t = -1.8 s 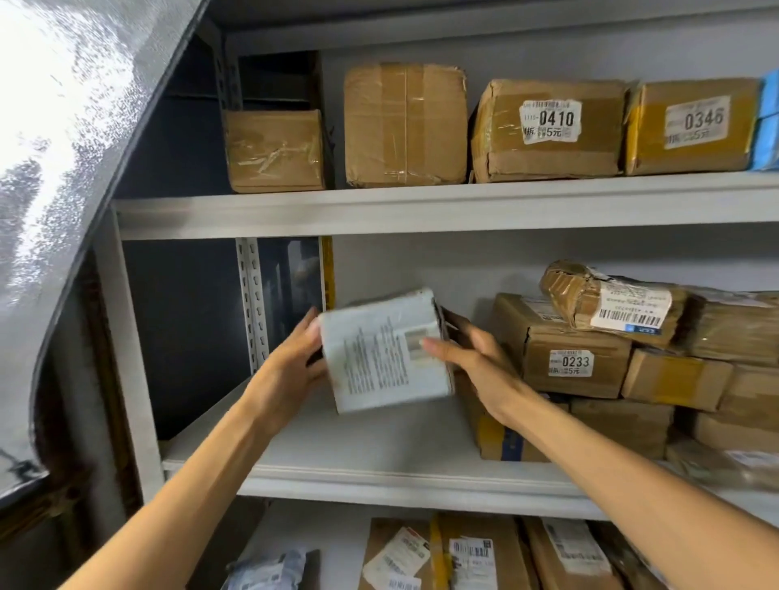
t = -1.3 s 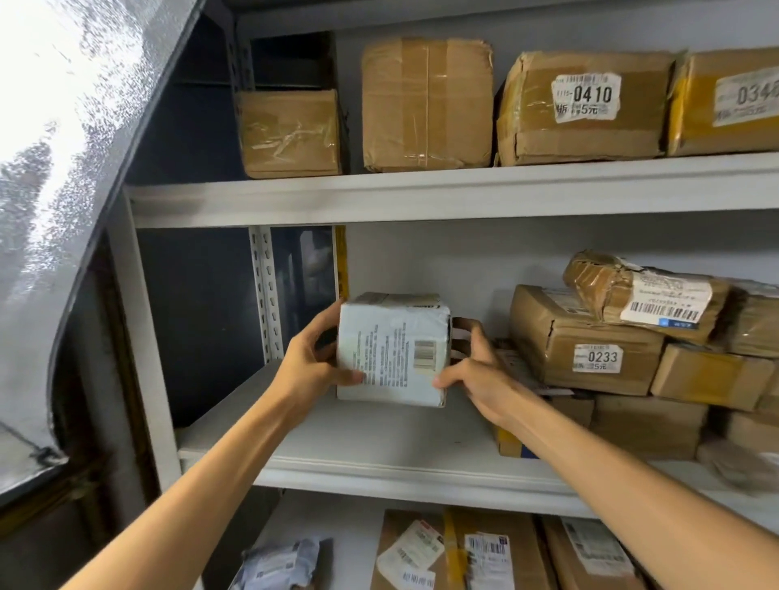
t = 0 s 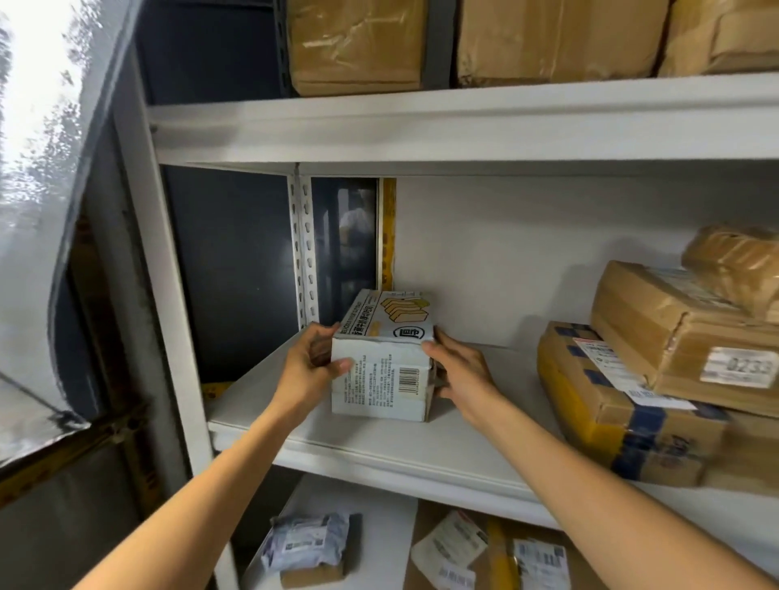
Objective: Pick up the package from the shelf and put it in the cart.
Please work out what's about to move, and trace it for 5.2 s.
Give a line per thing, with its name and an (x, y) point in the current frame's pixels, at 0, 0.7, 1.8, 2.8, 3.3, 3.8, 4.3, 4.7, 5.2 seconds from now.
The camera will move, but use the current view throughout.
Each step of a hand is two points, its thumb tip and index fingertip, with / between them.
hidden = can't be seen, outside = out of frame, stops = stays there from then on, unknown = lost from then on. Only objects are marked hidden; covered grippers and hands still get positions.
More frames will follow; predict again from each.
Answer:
pale blue printed carton: (385, 354) (407, 366) stops
crumpled brown parcel with torn label: (738, 268) (738, 268) (704, 285) (744, 309) (731, 335) (739, 345) (729, 364) (759, 333) outside
left hand: (347, 365)/(341, 343) (598, 350)/(581, 292) outside/(775, 241) outside outside outside/(756, 373) (668, 380)/(715, 408) (717, 337)/(708, 330) outside/(761, 221)
right hand: (422, 343)/(418, 324) (660, 386)/(657, 357) outside outside outside outside outside outside outside

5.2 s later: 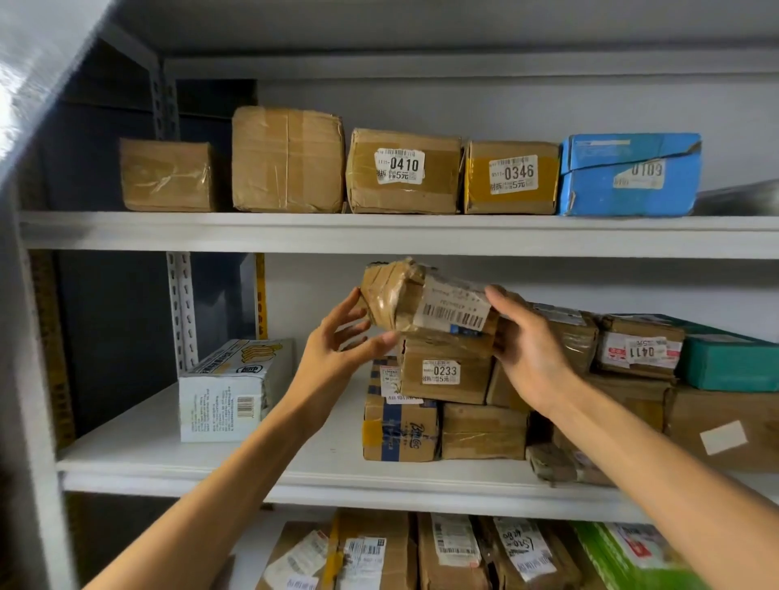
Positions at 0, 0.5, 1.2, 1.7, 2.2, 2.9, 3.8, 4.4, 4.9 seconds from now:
crumpled brown parcel with torn label: (428, 302) (300, 330) (241, 346) (253, 343) (240, 346) (240, 346) (240, 346) (240, 346) hidden
brown cardboard box labelled 0233: (446, 367) (446, 367) (446, 367) (446, 367) (434, 345) (457, 349) (438, 377) (532, 420) outside
left hand: (393, 336)/(370, 287) (279, 356)/(264, 329) (231, 352)/(220, 346) (260, 338)/(250, 313) (393, 370)/(386, 337) (426, 343)/(408, 347) (402, 434)/(391, 359) (488, 462)/(464, 376) outside
right hand: (487, 296)/(472, 294) (325, 338)/(324, 310) (253, 352)/(254, 343) (274, 361)/(293, 349) (456, 363)/(467, 344) (455, 336)/(481, 340) (450, 442)/(484, 356) (544, 483)/(579, 371) outside

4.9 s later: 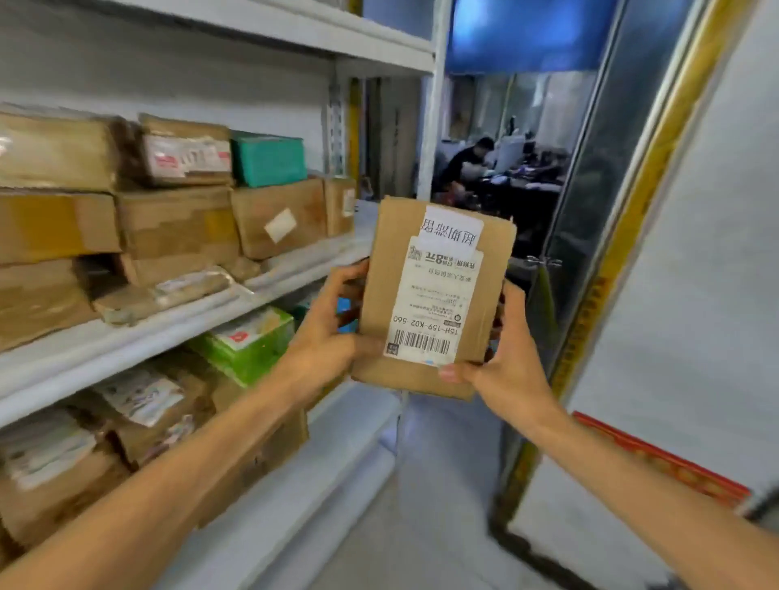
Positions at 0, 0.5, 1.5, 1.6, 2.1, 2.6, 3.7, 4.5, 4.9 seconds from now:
brown cardboard box labelled 0233: (432, 298) outside outside outside outside outside outside stops
left hand: (386, 349)/(378, 273) outside outside outside outside outside outside outside outside
right hand: (433, 370)/(478, 276) outside outside outside outside outside outside outside outside

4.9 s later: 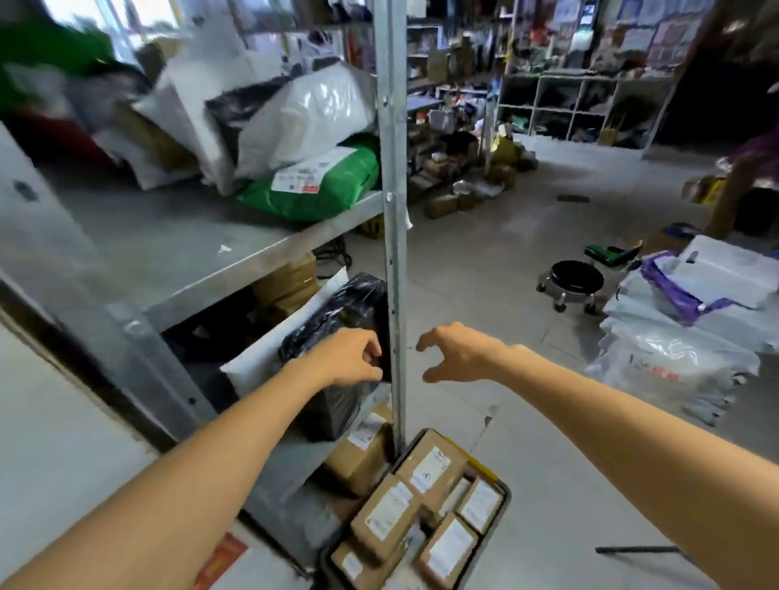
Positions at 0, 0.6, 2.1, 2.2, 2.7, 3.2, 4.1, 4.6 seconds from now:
left hand: (383, 371)/(381, 356) outside unknown
right hand: (422, 373)/(418, 344) outside unknown

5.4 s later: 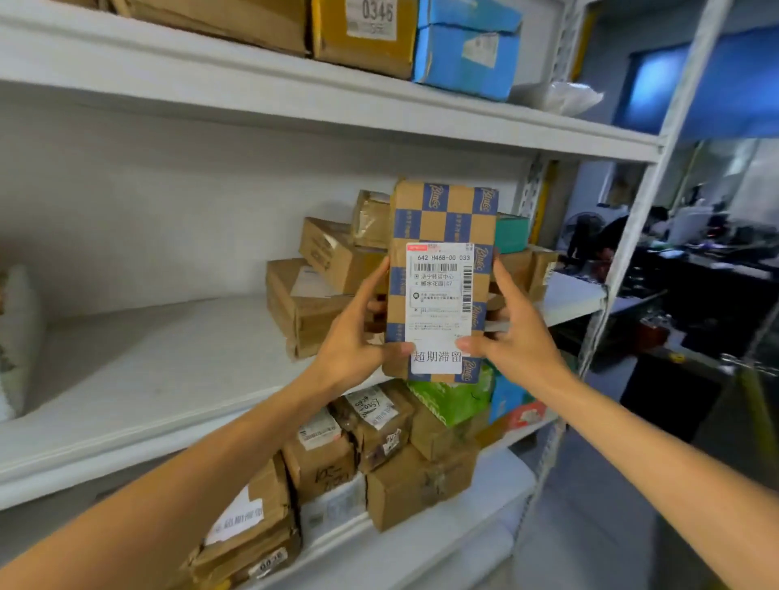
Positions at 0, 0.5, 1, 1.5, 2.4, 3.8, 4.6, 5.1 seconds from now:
blue and brown checkered box: (441, 281) outside hidden hidden hidden hidden hidden hidden
left hand: (415, 348)/(388, 262) outside outside unknown
right hand: (456, 339)/(485, 249) outside unknown

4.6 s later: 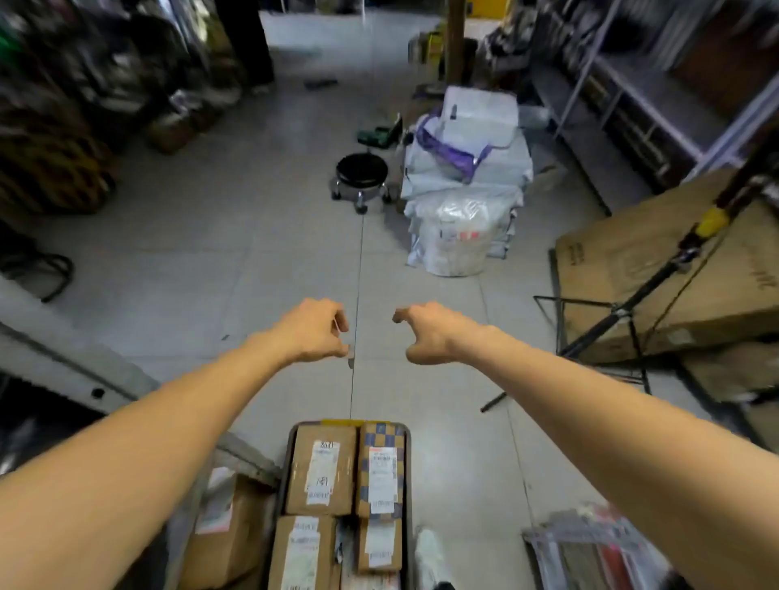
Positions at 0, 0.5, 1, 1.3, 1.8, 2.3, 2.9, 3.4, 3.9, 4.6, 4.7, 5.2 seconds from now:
left hand: (344, 350)/(345, 331) (338, 221)/(335, 187) unknown
right hand: (414, 347)/(396, 316) (456, 215)/(445, 194) unknown

